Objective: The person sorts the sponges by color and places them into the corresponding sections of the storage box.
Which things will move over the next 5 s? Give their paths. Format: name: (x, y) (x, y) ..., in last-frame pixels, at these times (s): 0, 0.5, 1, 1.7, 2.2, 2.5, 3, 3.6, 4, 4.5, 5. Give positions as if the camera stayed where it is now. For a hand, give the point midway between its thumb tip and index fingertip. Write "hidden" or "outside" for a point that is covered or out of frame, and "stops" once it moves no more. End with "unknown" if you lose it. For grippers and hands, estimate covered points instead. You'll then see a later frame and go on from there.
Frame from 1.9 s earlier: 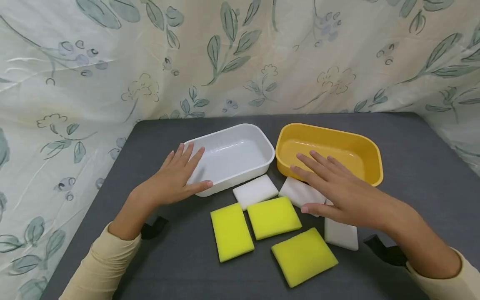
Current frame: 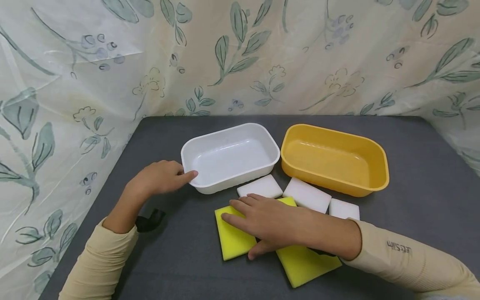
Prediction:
yellow sponge: (236, 232) (237, 209) (240, 190) (231, 187) (225, 181) (221, 176) (222, 176) (220, 177) (217, 175) (214, 173) (218, 169)
left hand: (188, 183) (187, 182) (195, 189) (197, 188) stops
right hand: (236, 239) (237, 212) (241, 193) (233, 190) (227, 184) (224, 176) (223, 176) (219, 176) (218, 174) (215, 171) (222, 177)

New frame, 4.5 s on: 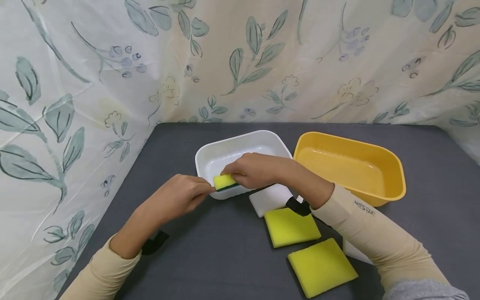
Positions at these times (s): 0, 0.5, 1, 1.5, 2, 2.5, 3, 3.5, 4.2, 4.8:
yellow sponge: (292, 227) (292, 227) (292, 227) (292, 227) (292, 227) (292, 227) (277, 230) (281, 229) (276, 223) (271, 205)
right hand: (228, 178) (234, 184) (229, 185) (224, 183) (236, 183) (277, 219) (276, 231) (279, 235) (269, 231) (265, 209)

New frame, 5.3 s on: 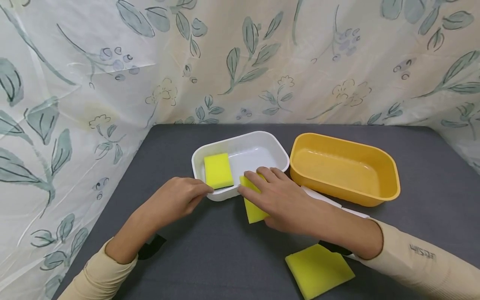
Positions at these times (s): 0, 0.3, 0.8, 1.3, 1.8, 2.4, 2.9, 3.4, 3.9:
yellow sponge: (258, 198) (255, 195) (253, 187) (252, 186) (251, 176) (250, 170) (249, 175) (247, 175) (245, 168)
right hand: (253, 204) (250, 202) (248, 196) (249, 196) (252, 183) (251, 175) (250, 175) (249, 173) (247, 170)

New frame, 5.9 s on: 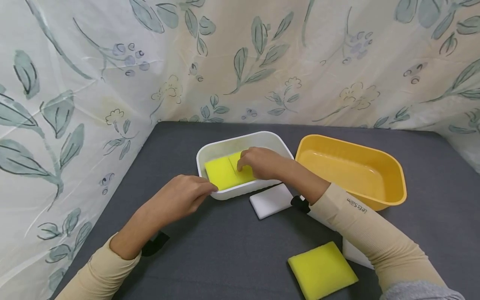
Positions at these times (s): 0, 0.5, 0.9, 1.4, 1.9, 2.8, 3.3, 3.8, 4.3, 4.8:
yellow sponge: (323, 271) (323, 271) (323, 271) (323, 271) (312, 278) (307, 284) (304, 273) (298, 276) (297, 276) (296, 272)
right hand: (246, 171) (245, 174) (248, 177) (274, 196) (304, 276) (294, 287) (287, 299) (287, 293) (293, 296) outside

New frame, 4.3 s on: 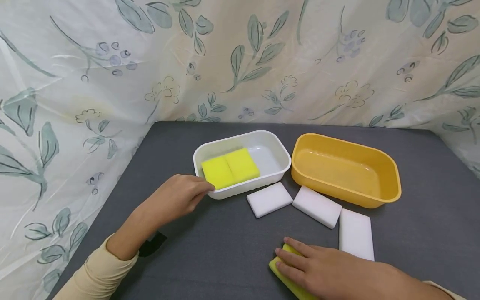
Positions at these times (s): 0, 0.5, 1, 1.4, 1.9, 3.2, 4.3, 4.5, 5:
yellow sponge: (293, 271) (292, 267) (291, 236) (285, 181) (277, 169) (270, 164) (265, 164) (264, 164) (263, 160)
right hand: (289, 289) (293, 295) (299, 252) (291, 193) (283, 178) (275, 169) stops

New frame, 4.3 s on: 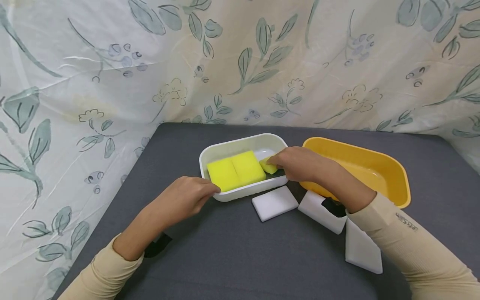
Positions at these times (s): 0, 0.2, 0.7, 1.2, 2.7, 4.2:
left hand: (217, 196) (217, 197) (217, 197) (217, 194) (216, 196) (241, 209)
right hand: (281, 172) (281, 172) (279, 171) (269, 170) (286, 175) (382, 211)

